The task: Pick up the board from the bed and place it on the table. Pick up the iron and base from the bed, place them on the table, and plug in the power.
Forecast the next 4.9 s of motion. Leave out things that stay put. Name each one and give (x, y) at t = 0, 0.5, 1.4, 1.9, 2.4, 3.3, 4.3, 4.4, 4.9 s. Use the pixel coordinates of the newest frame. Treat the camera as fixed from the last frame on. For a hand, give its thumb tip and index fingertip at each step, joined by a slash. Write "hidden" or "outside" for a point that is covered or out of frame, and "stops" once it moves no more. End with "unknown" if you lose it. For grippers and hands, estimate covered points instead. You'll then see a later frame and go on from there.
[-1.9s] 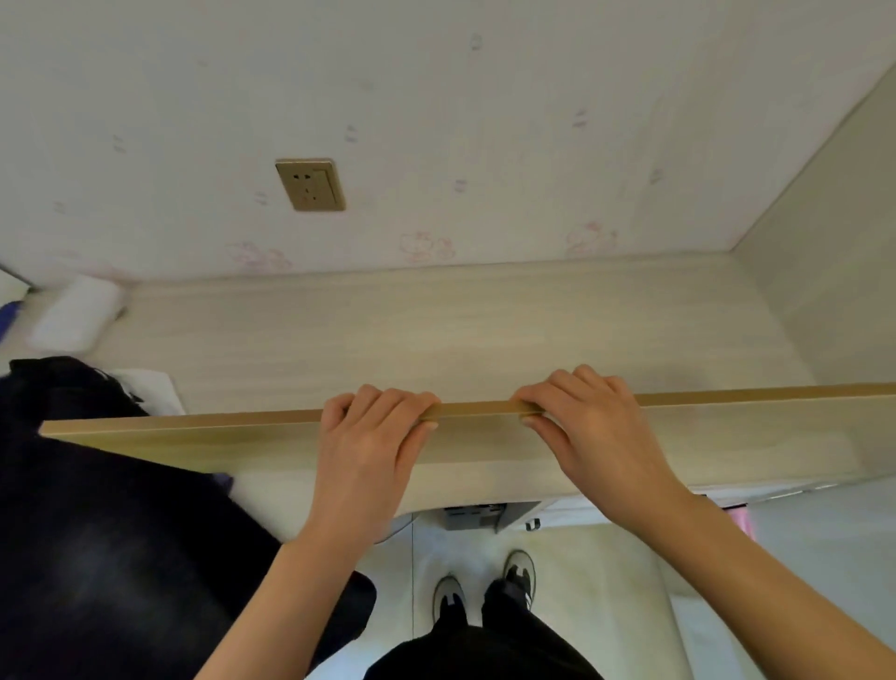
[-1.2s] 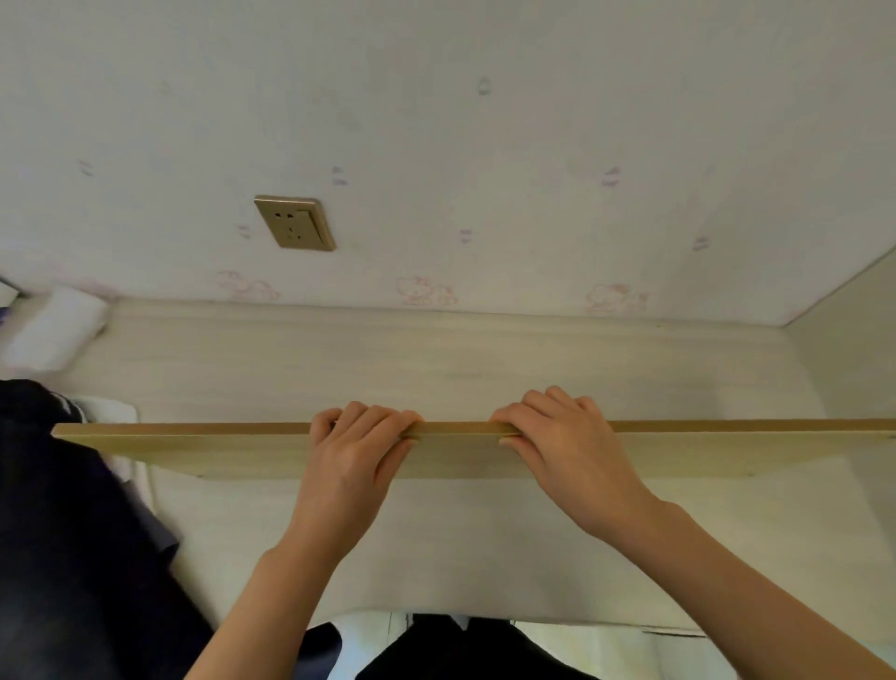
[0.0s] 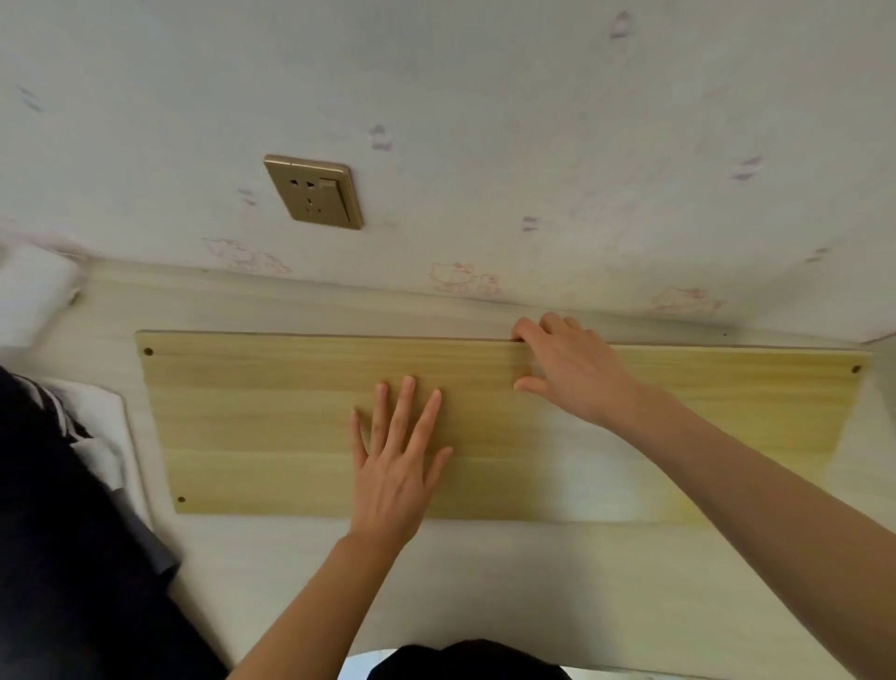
long wooden board: (493, 432) (485, 472) (484, 481) (484, 484) (482, 467) (467, 474) stops
left hand: (445, 446)/(430, 393) (447, 479)/(431, 426) (446, 482)/(432, 436) (425, 505)/(413, 455) (420, 482)/(408, 434) (457, 519)/(443, 471) outside outside outside
right hand: (511, 380)/(516, 337) (501, 415)/(503, 375) (522, 431)/(531, 397) (557, 515)/(576, 471) (549, 493)/(572, 456) (573, 523)/(585, 473) outside outside outside

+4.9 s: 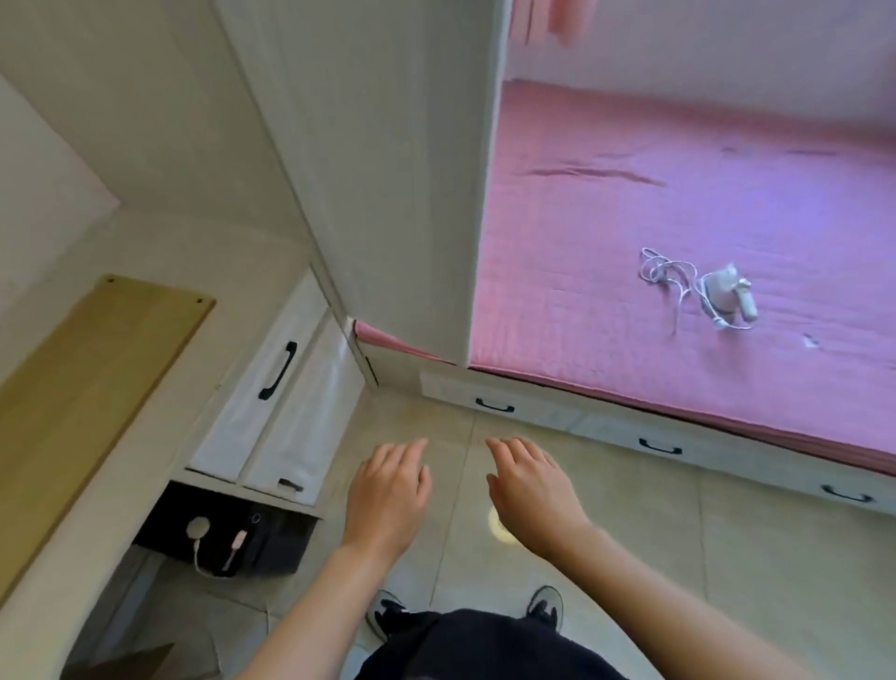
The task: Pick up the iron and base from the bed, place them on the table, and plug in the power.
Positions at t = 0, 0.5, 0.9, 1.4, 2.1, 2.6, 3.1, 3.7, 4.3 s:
white power cord with plug: (669, 278) (669, 278) (669, 278) (669, 278) (669, 278) (669, 278) (661, 279) (655, 277) (655, 291)
left hand: (426, 469)/(424, 443) (652, 455)/(647, 439) (695, 387)/(697, 377) (705, 295)/(700, 291) (705, 278)/(695, 279) (682, 289)/(670, 288) (674, 284)/(678, 288) (652, 269)/(657, 271) (638, 259)/(641, 262)
right hand: (492, 489)/(494, 452) (709, 482)/(712, 449) (776, 422)/(785, 400) (798, 316)/(797, 305) (753, 283)/(745, 282) (707, 285)/(708, 287) (683, 282)/(691, 282) (689, 286)/(685, 283) (707, 309)/(697, 306)

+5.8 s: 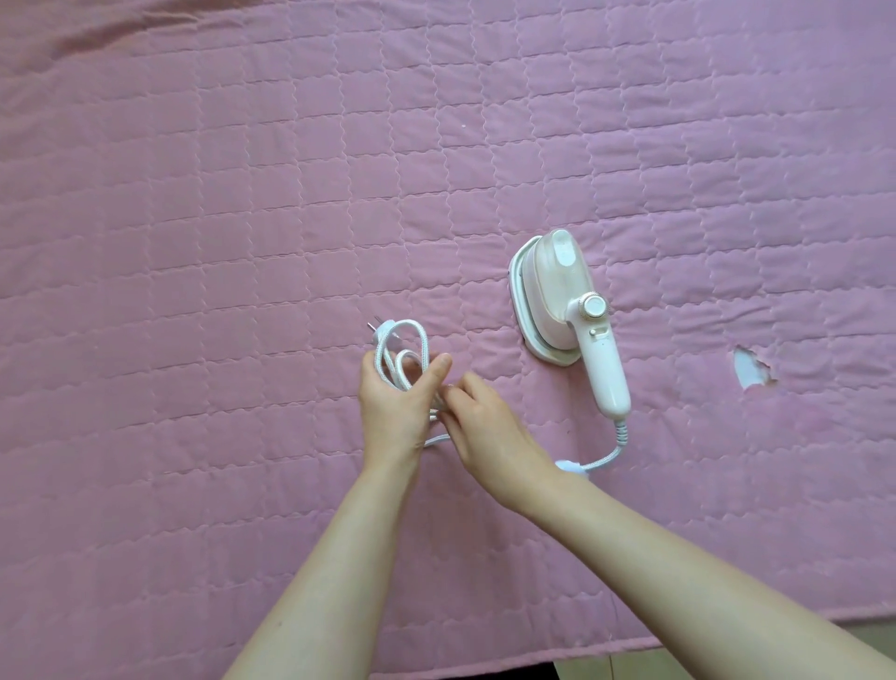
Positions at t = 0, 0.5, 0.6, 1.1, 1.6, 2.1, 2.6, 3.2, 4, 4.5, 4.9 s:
small white handheld iron: (577, 306) (577, 306) (577, 306) (572, 301) (596, 296) (571, 312) (349, 396) hidden hidden hidden hidden
white iron base: (538, 311) (538, 311) (538, 311) (538, 311) (546, 313) (515, 347) (232, 493) hidden hidden hidden hidden
white power cord with plug: (406, 367) (442, 361) (457, 352) (507, 356) (526, 358) (510, 424) outside hidden hidden hidden hidden
left hand: (448, 357)/(411, 354) (451, 327)/(437, 323) (463, 320)/(452, 318) (519, 324)/(514, 326) (539, 325)/(535, 337) (512, 359)/(500, 360) (266, 503)/(204, 526) unknown
right hand: (444, 406)/(438, 404) (535, 378)/(520, 359) (568, 363)/(553, 341) (578, 343)/(591, 358) (592, 340)/(616, 347) (608, 395)/(628, 390) outside unknown

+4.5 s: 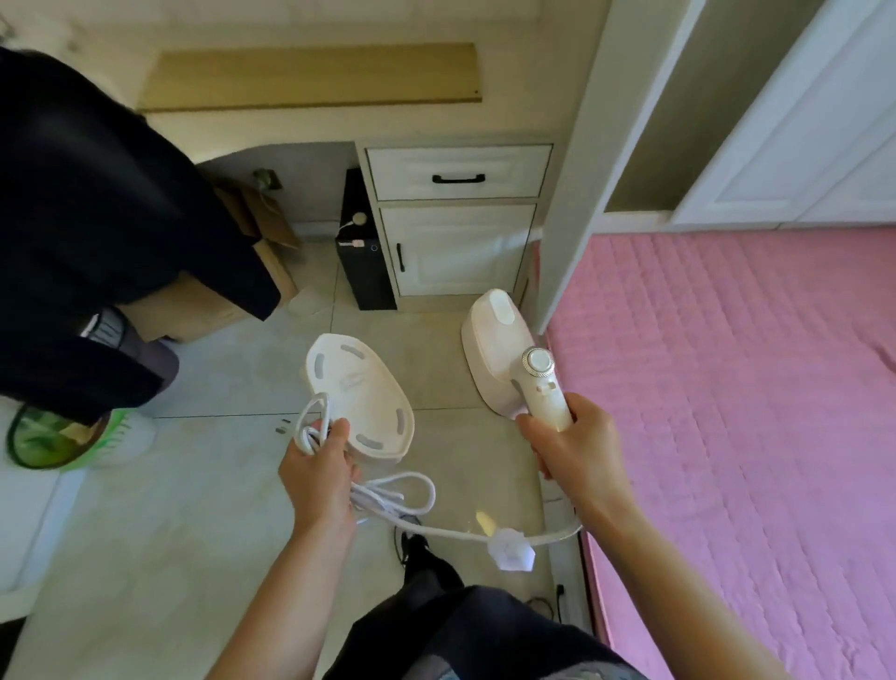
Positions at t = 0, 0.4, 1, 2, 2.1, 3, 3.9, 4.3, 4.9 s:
small white handheld iron: (512, 362) (353, 273) (331, 95) outside outside outside outside outside outside
white iron base: (360, 397) (238, 324) (234, 152) (228, 2) outside (367, 12) (414, 47) (402, 48) (371, 44)
white power cord with plug: (364, 484) (252, 413) (251, 233) (219, 45) (226, 38) (350, 56) (388, 85) (378, 86) (354, 78)
left hand: (345, 421)/(339, 423) (232, 349)/(227, 356) (232, 181)/(224, 183) (229, 27)/(226, 31) (238, 23)/(235, 26) (362, 29)/(361, 30) (402, 60)/(394, 71) (390, 65)/(381, 69) (360, 53)/(360, 60)
right hand: (525, 423)/(540, 431) (387, 336)/(402, 343) (366, 172)/(376, 173) (310, 31)/(318, 37) (314, 27)/(321, 31) (411, 13)/(419, 20) (442, 34)/(450, 38) (428, 38)/(436, 41) (403, 40)/(411, 42)

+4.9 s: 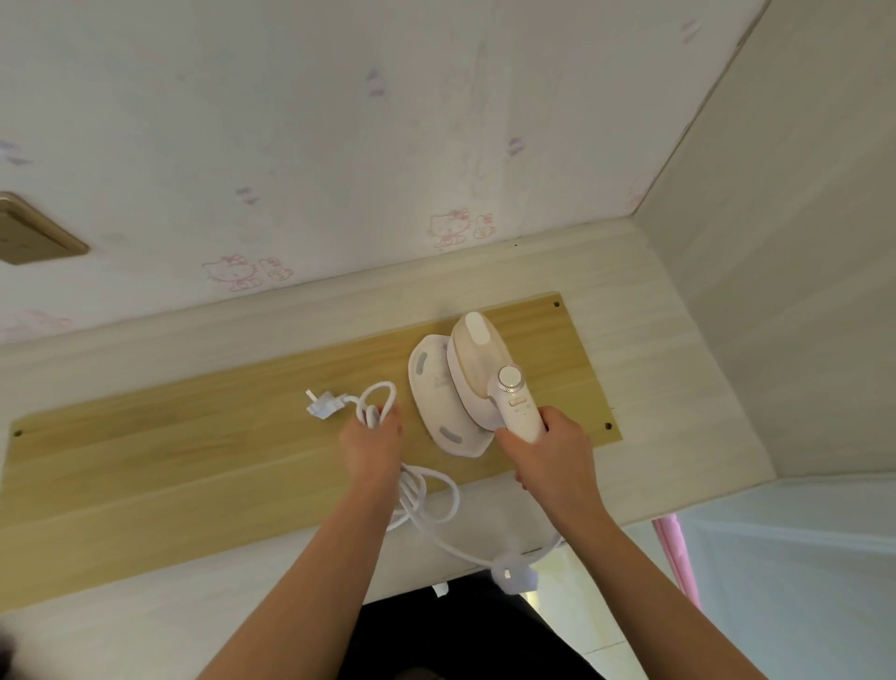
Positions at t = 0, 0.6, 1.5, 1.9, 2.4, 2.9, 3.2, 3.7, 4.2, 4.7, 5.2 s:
small white handheld iron: (493, 376) (462, 392) (456, 393) (460, 386) stops
white power cord with plug: (399, 470) (342, 477) (273, 482) (262, 454) (255, 440) (203, 427) (211, 418) (210, 457) outside outside (82, 515)
left hand: (395, 406)/(398, 420) (337, 406)/(334, 428) (268, 410)/(257, 428) (257, 393)/(252, 401) (222, 388)/(224, 392) (161, 382)/(182, 386) (97, 380)/(127, 370) outside outside outside outside
right hand: (500, 434)/(518, 439) (461, 450)/(480, 453) (440, 448)/(470, 453) (314, 434)/(332, 445) (275, 459)/(331, 374) (214, 401)/(227, 419) (370, 342)/(351, 343) (394, 364)/(378, 346) (200, 421)/(174, 382) (99, 508)/(110, 513) (39, 332)/(26, 303)

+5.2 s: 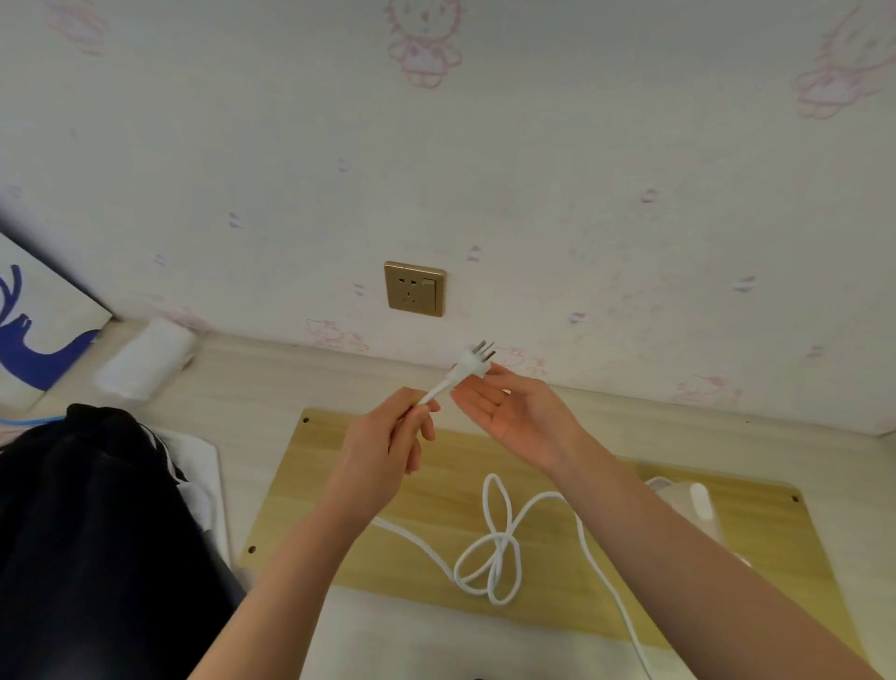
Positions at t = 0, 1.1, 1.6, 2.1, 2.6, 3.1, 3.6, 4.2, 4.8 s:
white power cord with plug: (469, 540) (457, 524) (405, 495) (398, 482) (398, 479) (398, 475) (403, 492) (472, 540) (472, 540)
left hand: (416, 407)/(438, 414) (419, 365)/(410, 339) (397, 324)/(398, 314) (391, 313)/(399, 310) (396, 314)/(400, 308) (396, 310)/(402, 303) (396, 309)/(401, 305) (412, 411)/(415, 397) outside
right hand: (475, 384)/(463, 358) (423, 357)/(432, 333) (408, 317)/(414, 305) (411, 312)/(413, 307) (412, 312)/(412, 305) (413, 309)/(413, 303) (413, 310)/(420, 304) (491, 429)/(501, 407) outside

